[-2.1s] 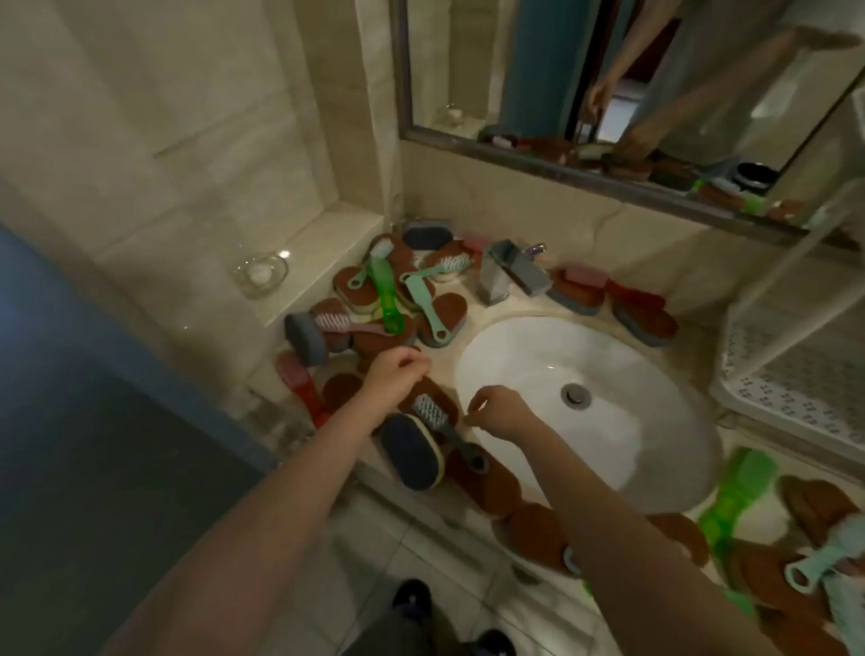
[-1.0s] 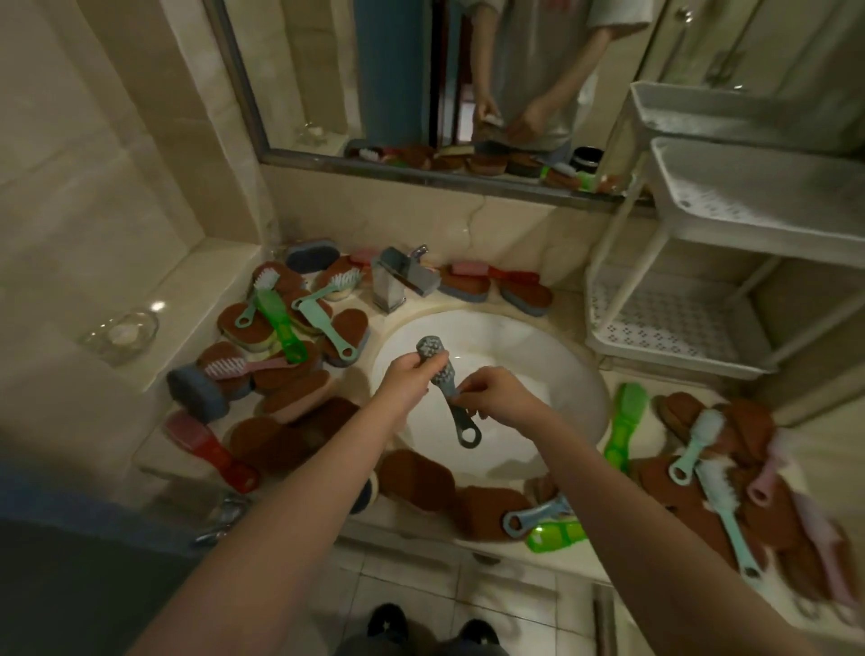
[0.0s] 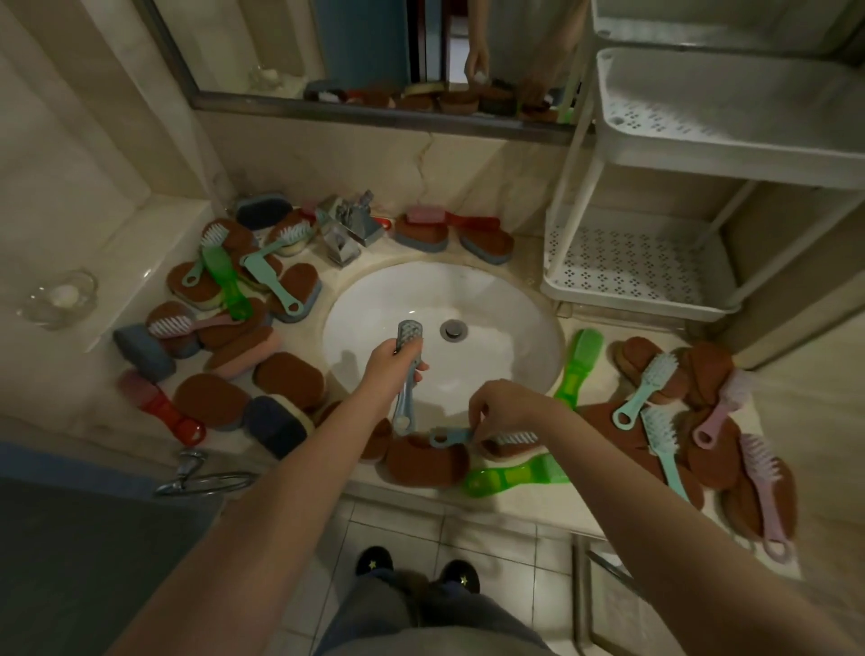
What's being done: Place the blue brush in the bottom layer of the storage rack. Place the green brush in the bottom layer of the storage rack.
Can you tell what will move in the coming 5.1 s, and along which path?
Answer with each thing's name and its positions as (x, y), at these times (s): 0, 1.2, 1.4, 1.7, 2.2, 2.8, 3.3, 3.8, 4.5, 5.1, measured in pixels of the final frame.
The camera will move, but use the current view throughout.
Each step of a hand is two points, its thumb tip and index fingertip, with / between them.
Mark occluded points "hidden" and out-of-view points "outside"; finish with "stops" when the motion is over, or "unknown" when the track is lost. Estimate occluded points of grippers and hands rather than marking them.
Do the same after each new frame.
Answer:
gray-blue brush: (407, 375) (449, 289) (476, 285) (506, 276) (488, 263) (540, 309) (627, 261) (600, 248) (587, 244) (587, 244)
blue brush: (480, 437) (503, 296) (554, 289) (626, 257) (579, 241) stops
left hand: (418, 337)/(420, 350) (487, 279)/(476, 273) (514, 258)/(500, 267) (522, 233)/(520, 251) (499, 230)/(494, 235) (564, 289)/(562, 294) (638, 243)/(634, 243) (568, 245)/(556, 250) (569, 245)/(542, 241) (577, 336)/(571, 341)
right hand: (474, 436)/(474, 426) (519, 307)/(519, 312) (570, 312)/(570, 322) (622, 282)/(619, 286) (578, 255)/(578, 260) (598, 255)/(597, 247) (624, 295)/(628, 294) (598, 261)/(596, 259) (593, 253)/(600, 238) (633, 349)/(643, 357)

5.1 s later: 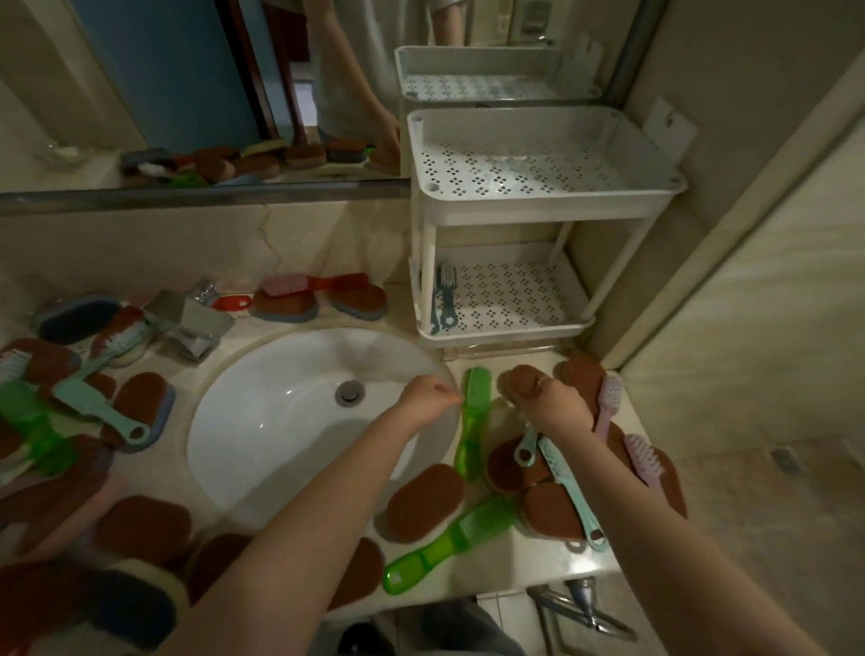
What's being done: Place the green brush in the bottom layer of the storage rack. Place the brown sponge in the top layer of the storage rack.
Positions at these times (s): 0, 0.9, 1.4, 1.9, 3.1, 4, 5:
small mint green brush: (528, 438) (544, 411) (527, 327) (483, 290) hidden (475, 299) (475, 299)
bright green brush: (473, 422) (475, 422) (465, 392) (384, 382) (483, 323) (549, 290) (548, 293)
left hand: (462, 394)/(458, 400) (489, 424)/(472, 426) (477, 400)/(465, 400) (401, 379)/(391, 383) (499, 328)/(490, 330) (523, 318)/(519, 326) (475, 402)/(463, 398)
right hand: (517, 390)/(529, 394) (538, 413)/(547, 420) (519, 340)/(522, 352) (484, 301)/(482, 305) (516, 360)/(510, 359) (577, 314)/(573, 319) (504, 384)/(518, 361)

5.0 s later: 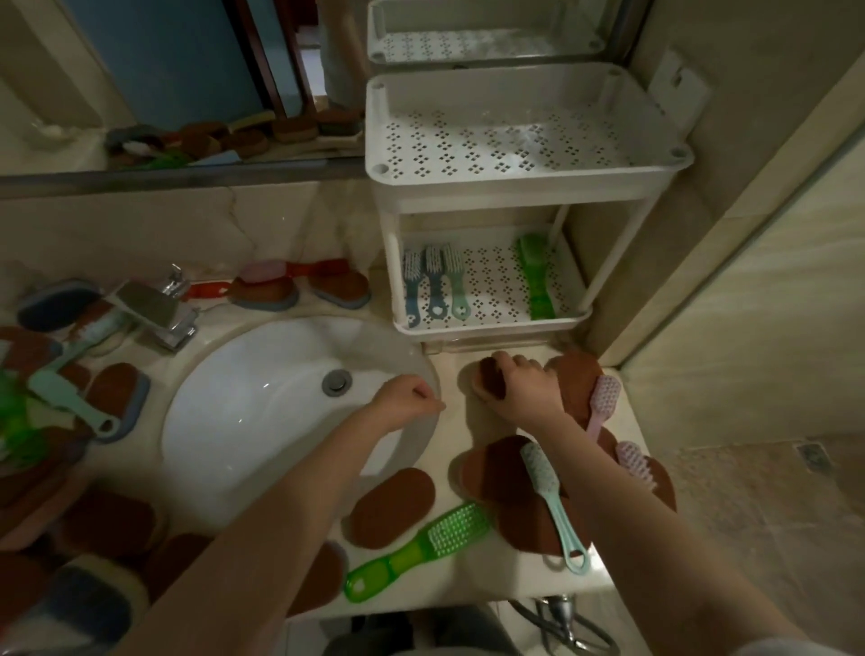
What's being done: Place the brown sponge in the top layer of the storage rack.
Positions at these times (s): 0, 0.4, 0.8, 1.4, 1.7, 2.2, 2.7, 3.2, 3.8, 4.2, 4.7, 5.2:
brown sponge with tan base: (496, 383) (438, 378) (425, 382) (424, 234) (464, 94) (501, 129) (520, 115) (593, 104) (596, 114) stops
brown sponge with pinkish base: (391, 507) (395, 507) (384, 478) (319, 247) (357, 119) (435, 126) (455, 132) (527, 119) stops
brown sponge with blue base: (319, 576) (319, 576) (319, 576) (319, 576) (319, 576) (319, 576) (319, 576) (319, 576) (319, 576) (319, 576) (319, 576) (293, 551)
brown sponge with peach base: (176, 561) (176, 561) (176, 561) (176, 561) (176, 561) (176, 561) (176, 561) (176, 561) (176, 561) (176, 561) (176, 561) (167, 593)
left hand: (444, 404)/(434, 398) (405, 500)/(389, 463) (393, 482)/(375, 463) (299, 238)/(294, 233) (342, 88)/(331, 96) (434, 80)/(398, 74) (444, 99)/(436, 111) (516, 112)/(510, 99) (470, 46)/(477, 47) (278, 248)/(289, 245) (211, 500)/(204, 477) (205, 600)/(208, 530)
right hand: (478, 383)/(497, 357) (419, 399)/(436, 353) (396, 402)/(420, 357) (385, 252)/(427, 183) (426, 95)/(477, 54) (477, 92)/(510, 88) (476, 109)/(493, 129) (560, 63)/(554, 114) (525, 64)/(537, 51) (317, 267)/(329, 259) (232, 569)/(237, 484) (274, 589)/(275, 528)

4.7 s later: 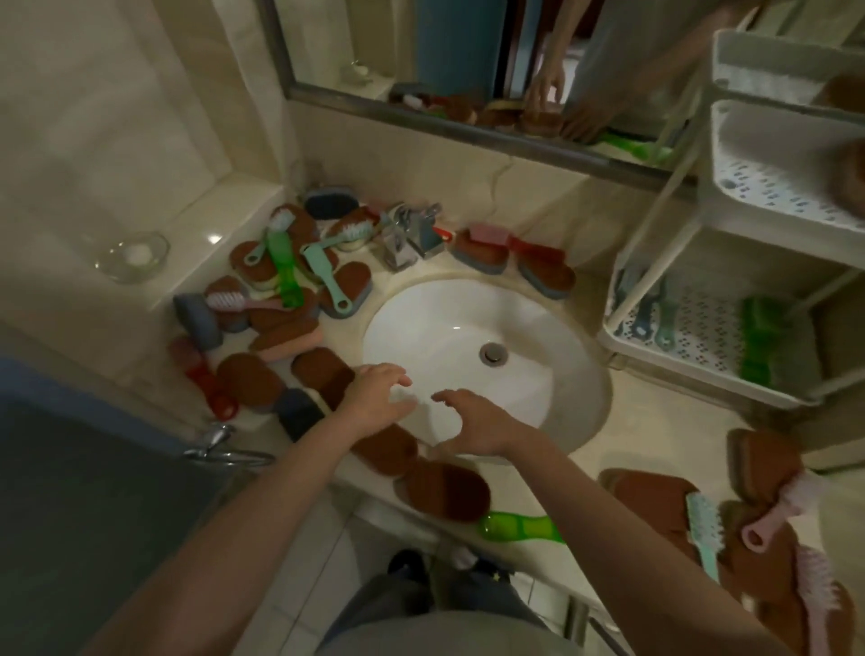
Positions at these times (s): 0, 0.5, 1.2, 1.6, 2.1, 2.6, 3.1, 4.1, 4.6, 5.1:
brown sponge with blue base: (445, 490) (444, 470) (537, 332) (677, 223) (789, 142) (775, 167) (785, 175) (785, 174) (786, 176) (792, 174)
brown sponge with peach base: (387, 448) (381, 446) (475, 319) (608, 202) (734, 95) (734, 116) (756, 134) (745, 148) (738, 154) (734, 148)
left hand: (417, 397)/(412, 378) (378, 470)/(391, 420) (497, 301)/(449, 300) (591, 183)/(568, 188) (731, 71)/(691, 77) (720, 82)/(697, 95) (765, 85)/(727, 86) (779, 166)/(758, 145) (778, 169)/(754, 145) (793, 169)/(784, 135)
right hand: (422, 455)/(431, 396) (433, 490)/(436, 446) (534, 318)/(555, 310) (687, 198)/(719, 203) (823, 115)/(855, 115) (759, 163)/(766, 133) (803, 150)/(799, 139) (778, 189)/(808, 142) (811, 191)/(812, 149) (856, 158)/outside

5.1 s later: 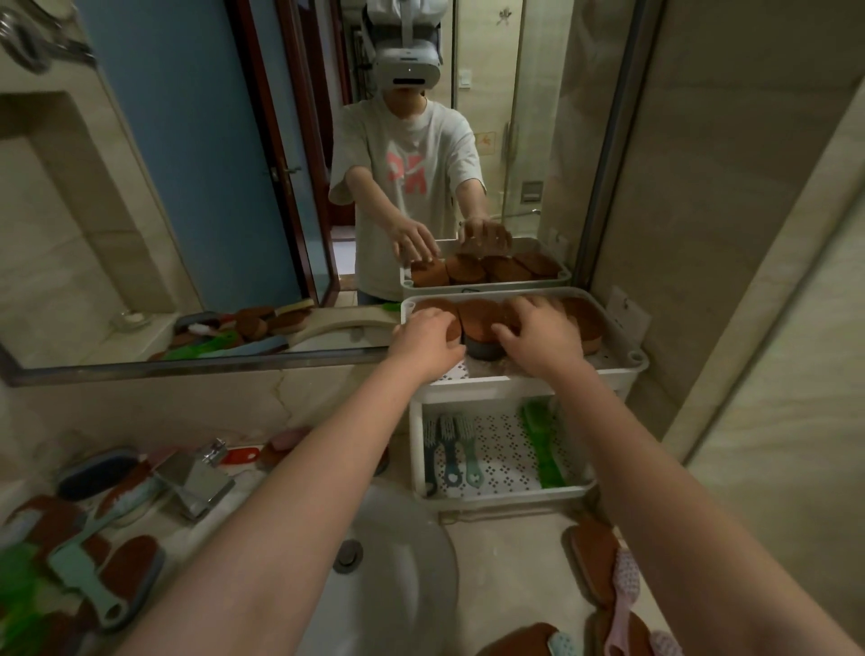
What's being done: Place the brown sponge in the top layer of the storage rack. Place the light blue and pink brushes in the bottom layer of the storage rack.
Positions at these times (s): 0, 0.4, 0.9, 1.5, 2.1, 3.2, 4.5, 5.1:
brown sponge with tan base: (582, 322) (571, 320) (566, 313) (573, 317) stops
long light blue brush: (562, 645) (562, 645) (562, 645) (562, 645) (562, 645) (529, 632) (498, 548) (461, 469)
pink brush: (623, 601) (623, 601) (623, 601) (623, 601) (623, 601) (623, 601) (589, 548) (500, 450)
left hand: (464, 339)/(453, 315) (490, 340)/(482, 320) (492, 335)/(485, 318) (497, 320)/(484, 306) (448, 536)/(445, 528) (532, 618)/(530, 620) (493, 554)/(491, 551) (454, 477)/(455, 477)
right hand: (496, 322)/(507, 294) (562, 326)/(565, 318) (566, 322)/(560, 312) (526, 329)/(533, 311) (501, 551)/(504, 524) (536, 546)/(546, 562) (584, 566)/(585, 576) (500, 454)/(501, 457)

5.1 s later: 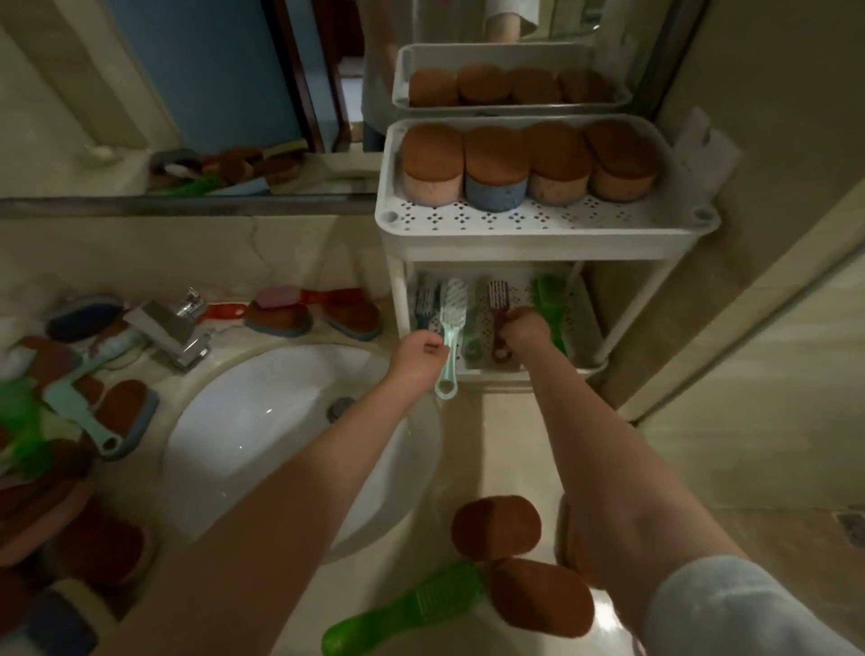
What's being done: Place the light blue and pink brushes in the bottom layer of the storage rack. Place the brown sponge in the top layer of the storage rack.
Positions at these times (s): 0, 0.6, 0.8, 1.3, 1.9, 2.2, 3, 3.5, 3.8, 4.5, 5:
long light blue brush: (450, 337) (456, 323) (464, 312) (453, 311) (418, 328) (419, 326) (419, 326) (419, 326) (419, 326) (419, 326) hidden
brown oval sponge: (496, 527) (496, 527) (496, 527) (496, 527) (496, 527) (496, 527) (491, 522) (454, 475) (432, 484) (446, 491) (441, 394)
brown oval sponge: (542, 597) (542, 597) (542, 597) (542, 597) (542, 597) (542, 597) (542, 597) (542, 597) (542, 597) (538, 575) (528, 383)
left hand: (442, 345)/(444, 345) (450, 331)/(452, 328) (460, 311)/(457, 307) (437, 322)/(435, 341) (398, 323)/(390, 316) (406, 367)/(405, 366) (438, 474)/(431, 477) (442, 429)/(439, 431) (431, 441)/(421, 445) (451, 445)/(443, 447) (442, 334)/(441, 343)
right hand: (499, 325)/(500, 328) (502, 310)/(499, 313) (491, 329)/(490, 344) (458, 339)/(469, 346) (431, 342)/(435, 352) (465, 364)/(469, 347) (487, 530)/(497, 490) (456, 466)/(476, 460) (490, 554)/(493, 510) (505, 566)/(516, 527) (518, 344)/(551, 345)

